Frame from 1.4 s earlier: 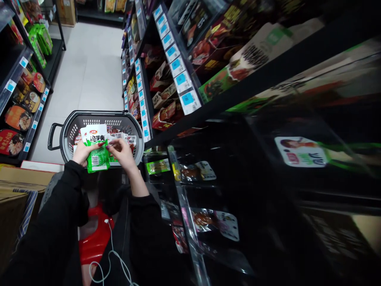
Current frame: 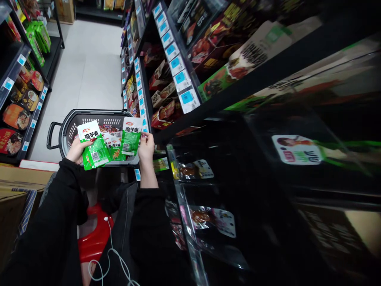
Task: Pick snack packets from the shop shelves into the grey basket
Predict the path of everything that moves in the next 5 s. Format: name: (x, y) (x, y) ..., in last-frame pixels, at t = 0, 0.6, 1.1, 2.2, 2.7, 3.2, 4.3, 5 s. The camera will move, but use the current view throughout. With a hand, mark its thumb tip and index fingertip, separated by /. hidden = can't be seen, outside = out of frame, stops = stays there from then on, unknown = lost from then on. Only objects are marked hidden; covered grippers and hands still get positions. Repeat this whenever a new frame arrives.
green and white konjac snack packet: (94, 144) (103, 145) (127, 136) (117, 146) (117, 146) (117, 146) hidden hidden
green and white konjac snack packet: hidden (89, 148) (89, 145) (88, 145) (100, 146) (146, 144) (115, 148) (115, 148)
left hand: (97, 143)/(94, 134) (98, 138)/(95, 133) (93, 137)/(91, 131) (92, 136)/(90, 130) (95, 132)/(101, 131) (75, 130)/(85, 131) stops
right hand: (144, 137)/(142, 136) (108, 141)/(109, 143) (134, 135)/(134, 138) (141, 136)/(141, 136) (102, 143)/(104, 144) (134, 136)/(135, 143) (125, 145)/(125, 145) (122, 146)/(122, 147)

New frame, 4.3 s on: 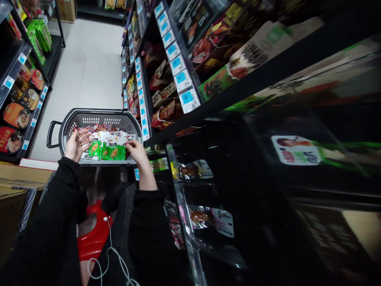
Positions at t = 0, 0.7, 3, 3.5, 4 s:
left hand: (77, 129)/(88, 131) (77, 129)/(88, 131) (67, 206)/(56, 193) (67, 206)/(55, 192) (60, 212)/(48, 195)

